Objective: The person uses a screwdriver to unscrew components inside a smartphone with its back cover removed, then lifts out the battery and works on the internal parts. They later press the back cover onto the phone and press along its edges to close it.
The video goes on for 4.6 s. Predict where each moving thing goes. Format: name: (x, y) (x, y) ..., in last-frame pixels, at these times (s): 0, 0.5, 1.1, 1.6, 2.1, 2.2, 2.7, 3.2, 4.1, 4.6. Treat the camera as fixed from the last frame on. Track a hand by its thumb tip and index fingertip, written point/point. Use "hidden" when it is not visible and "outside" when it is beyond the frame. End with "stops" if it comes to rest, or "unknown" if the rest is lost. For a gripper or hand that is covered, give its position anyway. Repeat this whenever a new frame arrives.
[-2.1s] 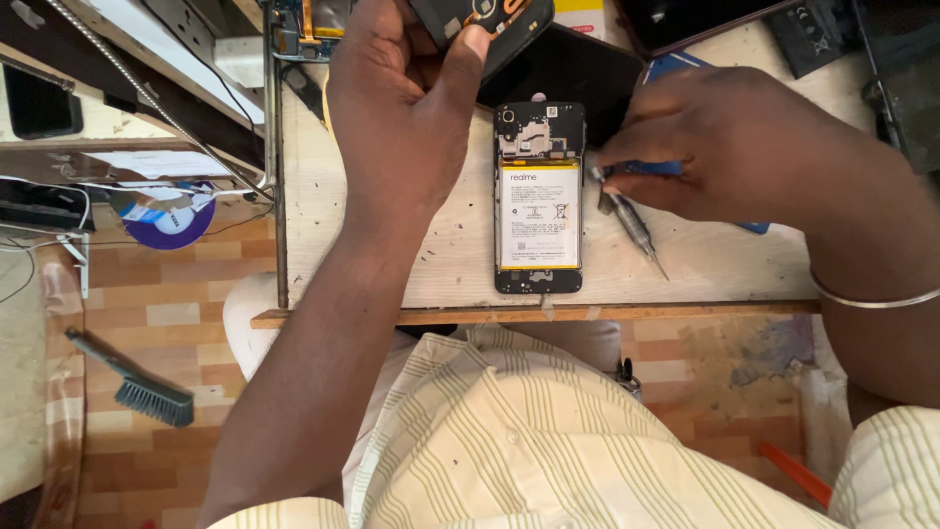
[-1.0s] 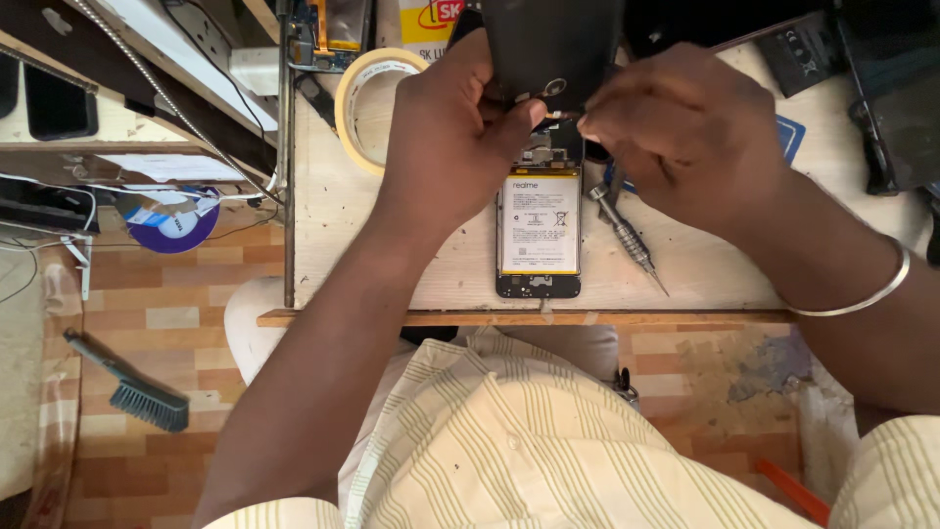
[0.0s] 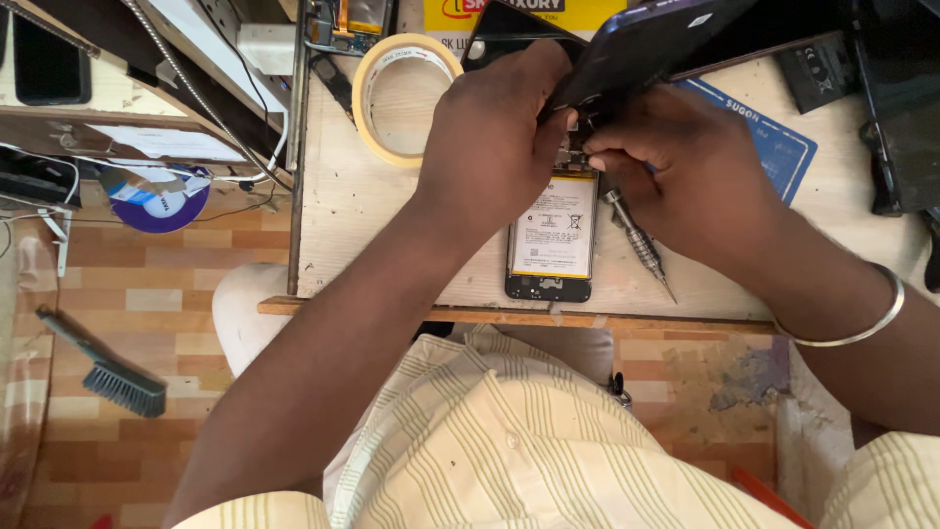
black-blue phone back cover: (646, 44) (640, 43) (628, 49) (628, 52) (571, 183) (569, 189) (563, 216) (554, 215) (563, 113) (588, 55)
Realme smartphone body: (554, 209) (554, 209) (554, 209) (554, 209) (554, 209) (554, 209) (554, 209) (551, 219) (557, 121) (581, 57)
silver precision screwdriver: (639, 242) (639, 242) (639, 242) (639, 242) (639, 242) (639, 242) (642, 219) (707, 88) (680, 85) (680, 85)
left hand: (570, 111)/(558, 85) (571, 110)/(556, 82) (567, 107)/(556, 79) (564, 110)/(552, 77) (534, 139)/(553, 105) (525, 140)/(568, 108) (545, 174)/(554, 144) (590, 200)/(507, 74) (554, 65)/(534, 17) (593, 100)/(562, 22)
right hand: (605, 159)/(596, 142) (605, 170)/(588, 149) (621, 193)/(577, 155) (615, 193)/(582, 162) (671, 168)/(710, 132) (659, 179)/(685, 139) (621, 254)/(642, 205) (690, 108)/(721, 69) (552, 226)/(601, 105) (605, 162)/(617, 82)

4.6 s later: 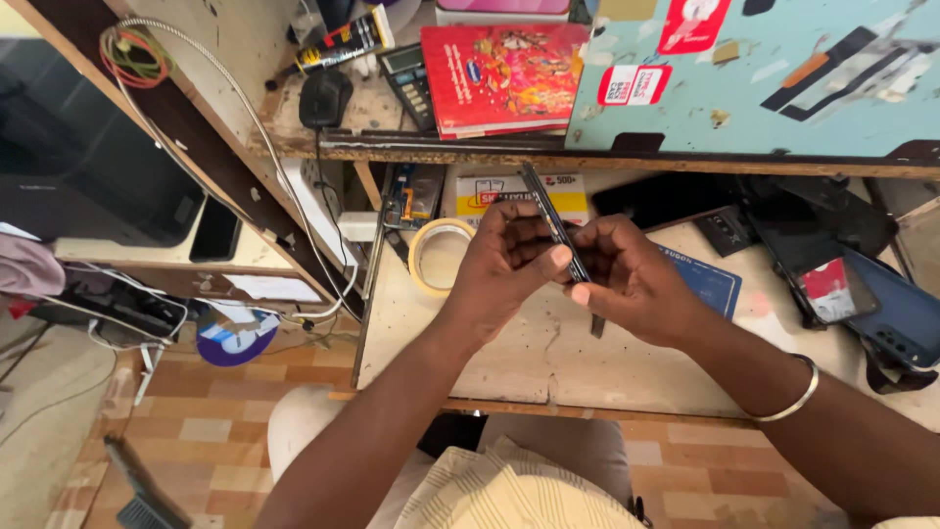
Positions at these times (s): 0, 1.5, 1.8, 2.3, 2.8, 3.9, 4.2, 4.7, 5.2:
black-blue phone back cover: (557, 228) (525, 216) (531, 211) (530, 214) (549, 250) (557, 297) (554, 298) (557, 318) (553, 320)
Realme smartphone body: (552, 229) (523, 219) (529, 214) (529, 217) (550, 251) (561, 299) (560, 301) (559, 321) (556, 323)
left hand: (560, 253)/(540, 211) (507, 220)/(506, 199) (510, 218)/(508, 198) (506, 218)/(509, 198) (531, 231)/(547, 217) (592, 316)/(555, 238) (581, 306)/(584, 246) (580, 319)/(603, 287) (586, 309)/(599, 309)
right hand: (578, 292)/(579, 243) (564, 282)/(568, 296) (560, 287)/(556, 303) (597, 253)/(594, 286) (582, 283)/(610, 305) (596, 271)/(592, 224) (619, 248)/(606, 230) (621, 265)/(616, 255) (619, 264)/(608, 261)

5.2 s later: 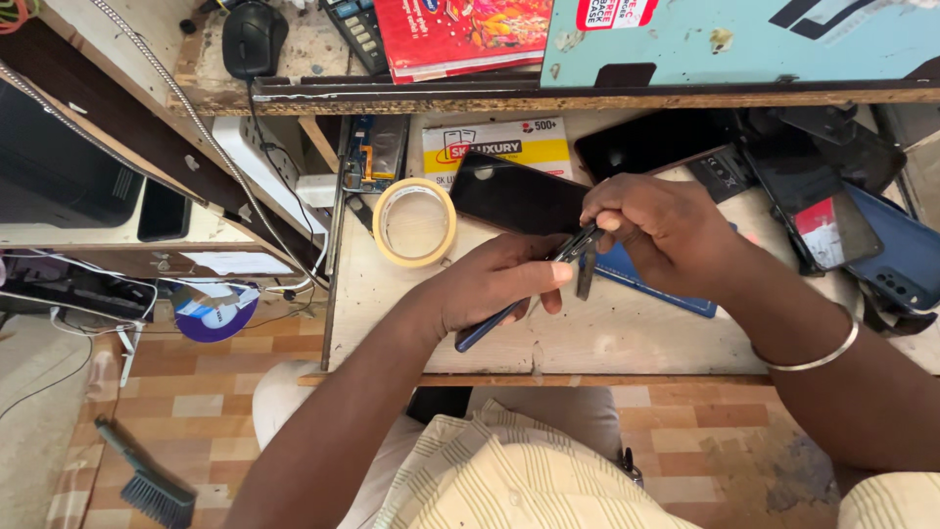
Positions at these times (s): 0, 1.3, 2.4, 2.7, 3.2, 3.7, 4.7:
black-blue phone back cover: (533, 284) (510, 273) (504, 261) (504, 259) (515, 276) (521, 277) (513, 270)
Realme smartphone body: (536, 287) (514, 276) (508, 264) (508, 262) (518, 279) (524, 280) (518, 273)
black SIM tray: hidden hidden hidden hidden hidden (566, 265) (556, 286)
left hand: (568, 271)/(583, 268) (559, 263)/(526, 230) (546, 257)/(524, 229) (553, 260)/(522, 226) (552, 274)/(506, 222) (554, 277)/(501, 204) (550, 268)/(517, 227)
right hand: (604, 218)/(592, 214) (583, 260)/(559, 227) (568, 258)/(522, 235) (574, 263)/(545, 239) (587, 262)/(575, 250) (585, 259)/(570, 245) (576, 323)/(573, 281)

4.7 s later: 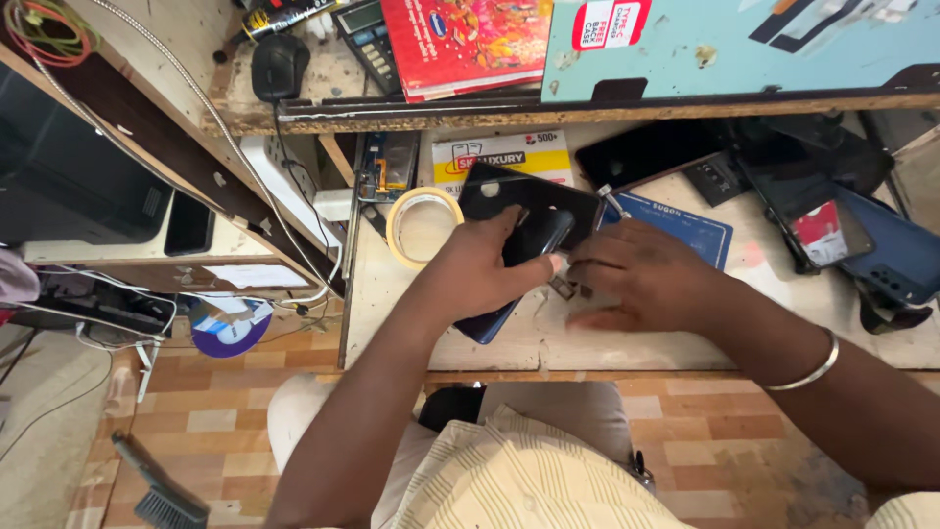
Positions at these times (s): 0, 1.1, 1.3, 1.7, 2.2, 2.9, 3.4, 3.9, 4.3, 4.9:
black-blue phone back cover: (520, 270) (534, 293) (534, 267) (532, 246) (546, 223) (548, 223) (539, 229) hidden hidden hidden
Realme smartphone body: (524, 273) (537, 298) (540, 270) (534, 249) (547, 226) (546, 226) (534, 231) (504, 244) (492, 311) (498, 313)
left hand: (555, 266)/(523, 231) (559, 309)/(584, 270) (559, 285)/(565, 216) (570, 267)/(531, 170) (585, 260)/(499, 149) (598, 268)/(507, 155) (567, 253)/(505, 164) (471, 212)/(544, 205) (482, 284)/(506, 286) (493, 291)/(500, 293)
right hand: (581, 320)/(577, 279) (610, 283)/(602, 233) (601, 261)/(613, 202) (586, 259)/(583, 241) (580, 241)/(585, 235) (568, 253)/(585, 247) (571, 250)/(573, 241) (628, 189)/(642, 177) (629, 249)/(643, 213) (587, 220)/(581, 197)

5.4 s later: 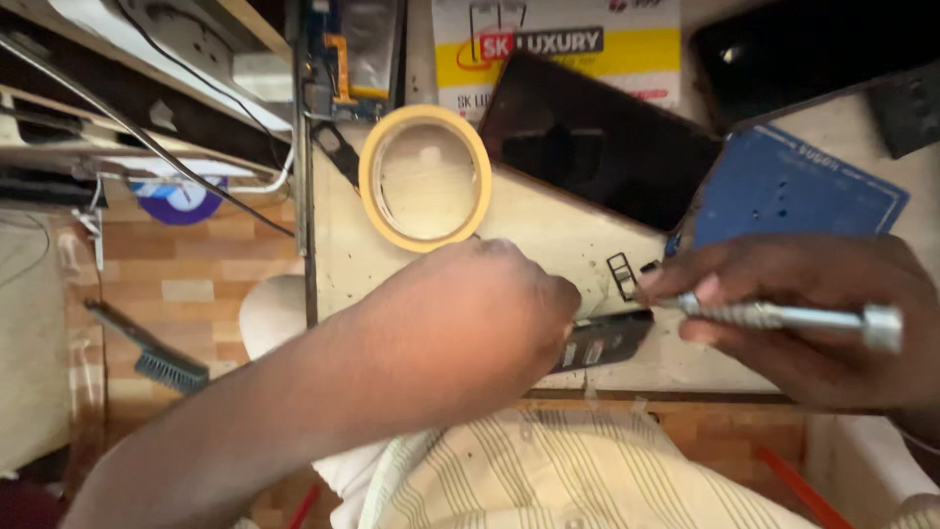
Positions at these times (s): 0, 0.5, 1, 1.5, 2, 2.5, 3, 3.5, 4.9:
Realme smartphone body: (580, 347) (614, 373) (614, 365) (614, 364) (617, 370) (636, 370) (605, 359) (608, 372) (608, 298)
silver precision screwdriver: (764, 316) (781, 444) (766, 433) (748, 402) (747, 436) (756, 427) (766, 418) (696, 227) (628, 355)
left hand: (537, 348)/(523, 345) (524, 406)/(545, 374) (544, 400)/(555, 367) (537, 402)/(560, 353) (552, 400)/(564, 357) (589, 411)/(560, 387) (540, 371)/(554, 345) (581, 386)/(554, 372) (590, 336)/(603, 321)
right hand: (707, 330)/(703, 294) (732, 406)/(683, 387) (706, 419)/(682, 375) (680, 414)/(688, 357) (715, 430)/(684, 399) (664, 451)/(662, 424) (706, 401)/(693, 356) (664, 249)/(702, 212) (676, 313)/(692, 272)

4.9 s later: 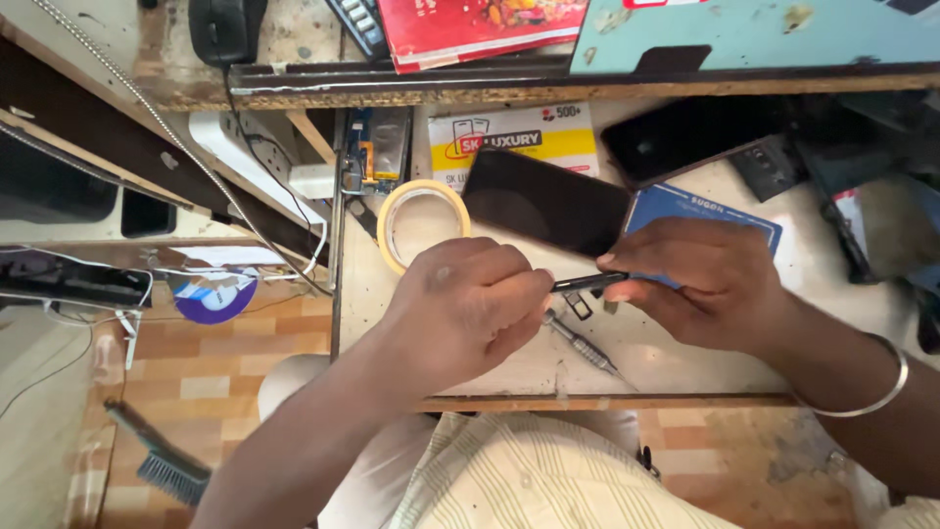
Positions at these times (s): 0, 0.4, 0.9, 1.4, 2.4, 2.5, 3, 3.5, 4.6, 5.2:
black-blue phone back cover: (551, 287) (558, 275) (563, 273) (595, 282) (572, 262) (573, 254) (573, 252) (588, 258) (578, 254) (557, 243)
Realme smartphone body: (551, 284) (558, 272) (563, 270) (595, 279) (572, 258) (574, 250) (573, 248) (589, 254) (578, 250) (557, 239)
left hand: (540, 310)/(544, 292) (549, 296)/(550, 277) (552, 289)/(551, 272) (598, 296)/(600, 270) (582, 278)/(579, 245) (567, 264)/(566, 233) (560, 262)/(561, 234) (573, 268)/(573, 245) (578, 270)/(565, 239) (545, 257)/(539, 231)
right hand: (606, 297)/(608, 262) (624, 281)/(625, 253) (629, 284)/(632, 254) (609, 294)/(614, 262) (610, 271)/(614, 242) (611, 269)/(622, 240) (616, 261)/(626, 232) (614, 267)/(619, 236) (618, 251)/(619, 240) (601, 262)/(604, 207)

